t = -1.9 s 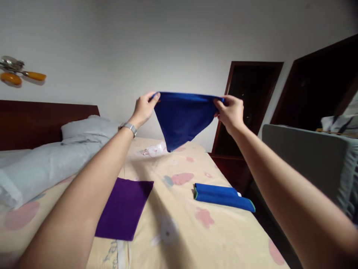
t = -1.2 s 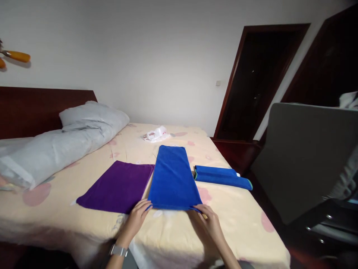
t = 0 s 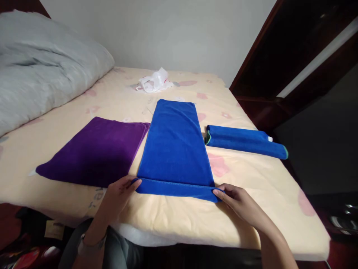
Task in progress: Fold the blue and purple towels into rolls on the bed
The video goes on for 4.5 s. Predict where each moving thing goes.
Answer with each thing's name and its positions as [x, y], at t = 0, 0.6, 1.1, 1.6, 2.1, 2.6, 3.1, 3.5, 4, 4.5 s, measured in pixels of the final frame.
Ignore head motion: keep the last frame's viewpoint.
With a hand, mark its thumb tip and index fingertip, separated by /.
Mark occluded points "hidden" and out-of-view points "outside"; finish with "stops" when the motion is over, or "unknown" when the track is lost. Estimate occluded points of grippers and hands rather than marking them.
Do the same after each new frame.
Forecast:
blue towel: [176, 148] [175, 152] [175, 152] [175, 152] [175, 145] [176, 145] [175, 147] [174, 143] [174, 140] [175, 154]
left hand: [140, 182]/[139, 183] [141, 186]/[138, 188] [140, 184]/[136, 178] [143, 199]/[149, 186] [138, 178]/[137, 176] [137, 173]/[139, 166] [140, 188]/[146, 179] [137, 173]/[140, 168] [136, 170]/[138, 168] [136, 180]/[133, 184]
right hand: [214, 190]/[217, 199] [210, 190]/[210, 195] [208, 190]/[213, 192] [203, 207]/[196, 193] [215, 180]/[210, 179] [215, 180]/[212, 180] [208, 194]/[201, 183] [214, 178]/[208, 173] [214, 178]/[206, 174] [213, 181]/[210, 173]

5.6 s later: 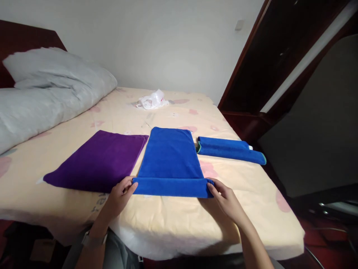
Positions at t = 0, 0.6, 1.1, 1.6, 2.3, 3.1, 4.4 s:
blue towel: [171, 163] [171, 164] [173, 168] [173, 168] [172, 173] [173, 177] [173, 182]
left hand: [136, 183]/[136, 180] [138, 195]/[146, 187] [138, 186]/[136, 189] [139, 195]/[146, 188] [141, 191]/[142, 182] [139, 181]/[139, 176] [137, 185]/[144, 177]
right hand: [208, 183]/[203, 179] [203, 197]/[197, 187] [206, 184]/[203, 188] [205, 199]/[199, 188] [205, 196]/[201, 185] [208, 186]/[207, 182] [205, 195]/[200, 183]

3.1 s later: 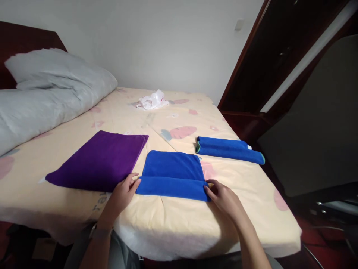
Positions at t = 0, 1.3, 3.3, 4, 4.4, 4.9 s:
blue towel: [173, 176] [173, 181] [226, 147] stops
purple towel: [103, 161] [103, 161] [103, 161] [110, 167] [109, 164] [84, 141]
left hand: [139, 180]/[139, 176] [138, 185]/[144, 177] [107, 166]/[109, 163] [97, 136]/[93, 136] [100, 132]/[99, 131] outside/[21, 101]
right hand: [207, 186]/[207, 182] [204, 194]/[199, 182] unknown

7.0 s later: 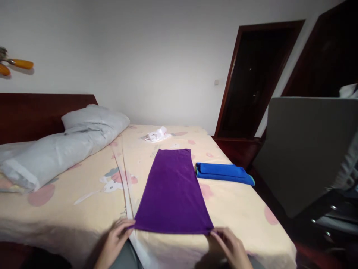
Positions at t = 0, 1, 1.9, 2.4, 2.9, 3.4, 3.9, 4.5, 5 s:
purple towel: [173, 190] [176, 183] [175, 183] [176, 183] [175, 184] [174, 180] stops
left hand: [133, 223]/[136, 221] [144, 206]/[142, 209] [145, 205]/[142, 203] [145, 206]/[147, 200] [140, 218]/[147, 210] [147, 199]/[146, 200] [147, 194]/[145, 197] [143, 196]/[145, 191] [144, 203]/[150, 195]
right hand: [214, 229]/[212, 230] [206, 206]/[207, 210] [207, 211]/[210, 215] [209, 209]/[209, 208] [207, 216]/[203, 213] [204, 201]/[203, 200] [203, 197]/[202, 198] [206, 192]/[206, 193] [203, 203]/[198, 199]

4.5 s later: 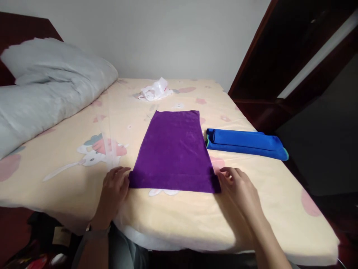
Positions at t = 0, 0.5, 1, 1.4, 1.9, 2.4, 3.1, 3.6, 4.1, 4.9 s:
purple towel: [175, 151] [175, 151] [174, 144] [175, 145] [172, 146] [174, 146] [173, 146] [175, 153] [174, 154] [175, 158]
left hand: [127, 177]/[130, 170] [131, 185]/[139, 173] [136, 163]/[134, 163] [132, 164]/[131, 162] [132, 175]/[131, 169] [134, 172]/[136, 164] [127, 164]/[128, 163] [135, 170]/[134, 174] [136, 167]/[129, 170] [128, 186]/[136, 176]
right hand: [220, 174]/[219, 173] [214, 186]/[207, 180] [213, 166]/[211, 164] [215, 169]/[214, 162] [217, 180]/[210, 173] [214, 176]/[208, 170] [218, 171]/[214, 168] [216, 173]/[215, 173] [212, 171]/[214, 169] [216, 193]/[212, 185]

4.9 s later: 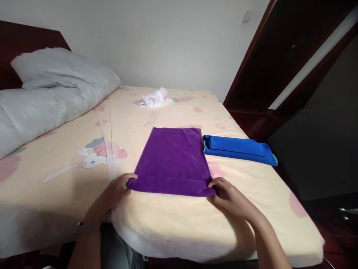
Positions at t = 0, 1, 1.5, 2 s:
purple towel: [174, 161] [174, 153] [173, 169] [173, 167]
left hand: [129, 188]/[137, 178] [141, 163]/[135, 164] [133, 182]/[132, 178] [129, 193]/[136, 183]
right hand: [212, 194]/[208, 188] [208, 166]/[205, 164] [211, 186]/[211, 184] [214, 191]/[210, 185]

